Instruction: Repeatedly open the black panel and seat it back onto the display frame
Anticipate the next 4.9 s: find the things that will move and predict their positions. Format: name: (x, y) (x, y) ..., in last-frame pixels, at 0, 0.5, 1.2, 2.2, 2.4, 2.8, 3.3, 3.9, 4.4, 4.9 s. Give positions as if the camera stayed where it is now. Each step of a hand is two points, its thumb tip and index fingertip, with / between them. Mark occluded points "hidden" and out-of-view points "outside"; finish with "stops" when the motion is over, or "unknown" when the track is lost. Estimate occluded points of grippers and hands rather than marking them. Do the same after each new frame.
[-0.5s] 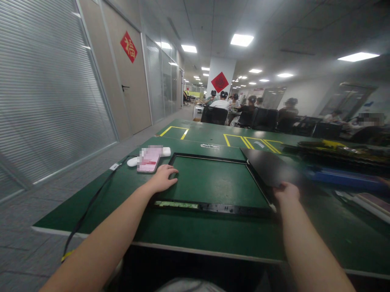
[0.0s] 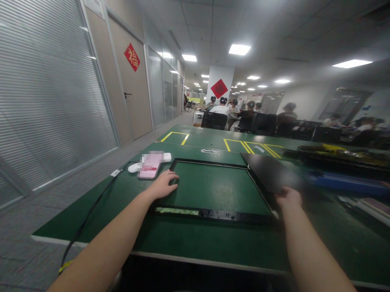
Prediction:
black flat panel: (274, 173) (274, 172) (243, 160) (207, 169) (207, 170) (205, 170) (208, 176) (211, 180) stops
left hand: (177, 185)/(180, 180) (177, 184)/(180, 180) (170, 162)/(176, 163) (162, 163)/(163, 154) (166, 166)/(168, 158) (162, 167)/(167, 155) (172, 173)/(167, 165) (179, 178)/(173, 171) stops
right hand: (281, 187)/(286, 184) (279, 183)/(284, 181) (280, 175)/(282, 172) (261, 182)/(260, 178) (261, 183)/(260, 177) (259, 181)/(258, 176) (260, 181)/(260, 178) (262, 183)/(262, 181) (262, 185)/(261, 183) (262, 185)/(260, 185)

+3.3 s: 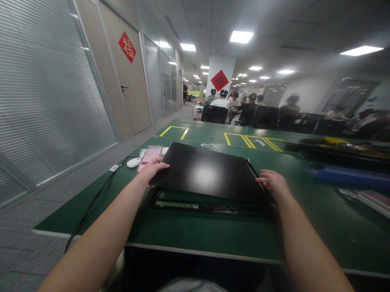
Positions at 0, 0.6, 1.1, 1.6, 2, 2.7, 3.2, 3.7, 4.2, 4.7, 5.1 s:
black flat panel: (207, 170) (211, 174) (211, 174) (211, 175) (212, 174) (212, 174) (212, 175) (212, 174) (212, 177) stops
left hand: (171, 167)/(166, 160) (178, 172)/(172, 165) (179, 173)/(173, 166) (178, 173)/(173, 168) (175, 170)/(174, 169) (176, 169)/(176, 165) (173, 171)/(177, 164) (176, 168)/(176, 163) (174, 172)/(176, 169) (172, 175)/(174, 174) (172, 175)/(171, 177)
right hand: (260, 175)/(260, 172) (262, 177)/(262, 174) (262, 178)/(261, 176) (262, 178)/(260, 179) (261, 178)/(260, 178) (260, 182)/(258, 179) (261, 186)/(257, 183) stops

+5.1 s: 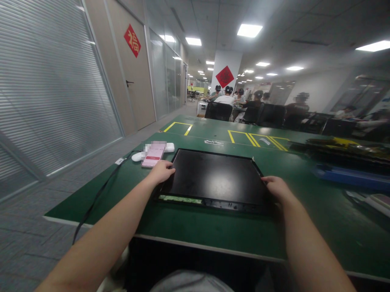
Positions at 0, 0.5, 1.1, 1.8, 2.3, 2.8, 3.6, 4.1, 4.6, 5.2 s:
left hand: (176, 170)/(175, 172) (176, 170)/(175, 172) (177, 167)/(177, 167) (178, 159)/(177, 157) (179, 163)/(177, 160) (175, 168)/(175, 168) (178, 171)/(176, 166) (183, 191)/(191, 176) (182, 197)/(192, 177) (182, 197)/(192, 182)

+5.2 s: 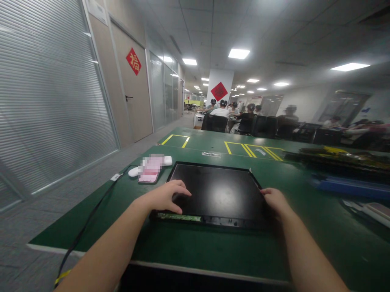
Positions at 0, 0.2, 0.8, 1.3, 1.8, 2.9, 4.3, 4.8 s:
left hand: (181, 214)/(191, 197) (182, 215)/(190, 201) (182, 215)/(193, 203) (183, 215)/(193, 204) (182, 213)/(193, 208) (168, 184)/(172, 184) (171, 180)/(175, 167) (179, 183)/(176, 171)

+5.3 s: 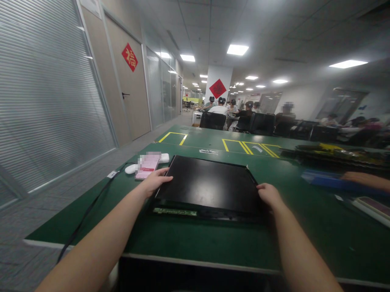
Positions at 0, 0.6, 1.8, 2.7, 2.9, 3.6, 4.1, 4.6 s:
black flat panel: (208, 182) (208, 179) (233, 170) (281, 176) (280, 176) (275, 175) stops
left hand: (175, 179)/(174, 169) (175, 173)/(176, 161) (171, 169)/(170, 166) (174, 186)/(174, 178) stops
right hand: (261, 193)/(255, 189) (258, 190)/(255, 187) (276, 175)/(273, 176) (295, 186)/(302, 187) (293, 187)/(299, 186) (285, 188)/(289, 186) (285, 186)/(289, 185) (282, 184)/(285, 181)

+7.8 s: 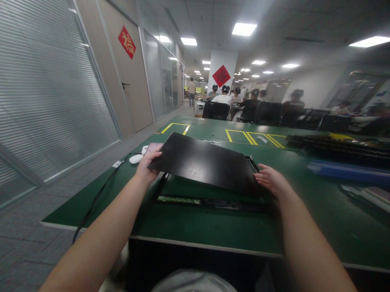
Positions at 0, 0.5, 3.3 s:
black flat panel: (204, 161) (208, 163) (213, 169)
left hand: (163, 155)/(167, 146) (167, 157)/(171, 149) (174, 162)/(171, 159)
right hand: (260, 173)/(257, 166) (262, 173)/(261, 169) (263, 175)/(262, 177)

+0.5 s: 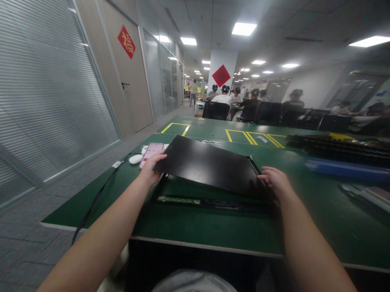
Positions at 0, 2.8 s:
left hand: (167, 157)/(171, 149) (174, 162)/(172, 159)
right hand: (262, 173)/(261, 168) (264, 175)/(262, 176)

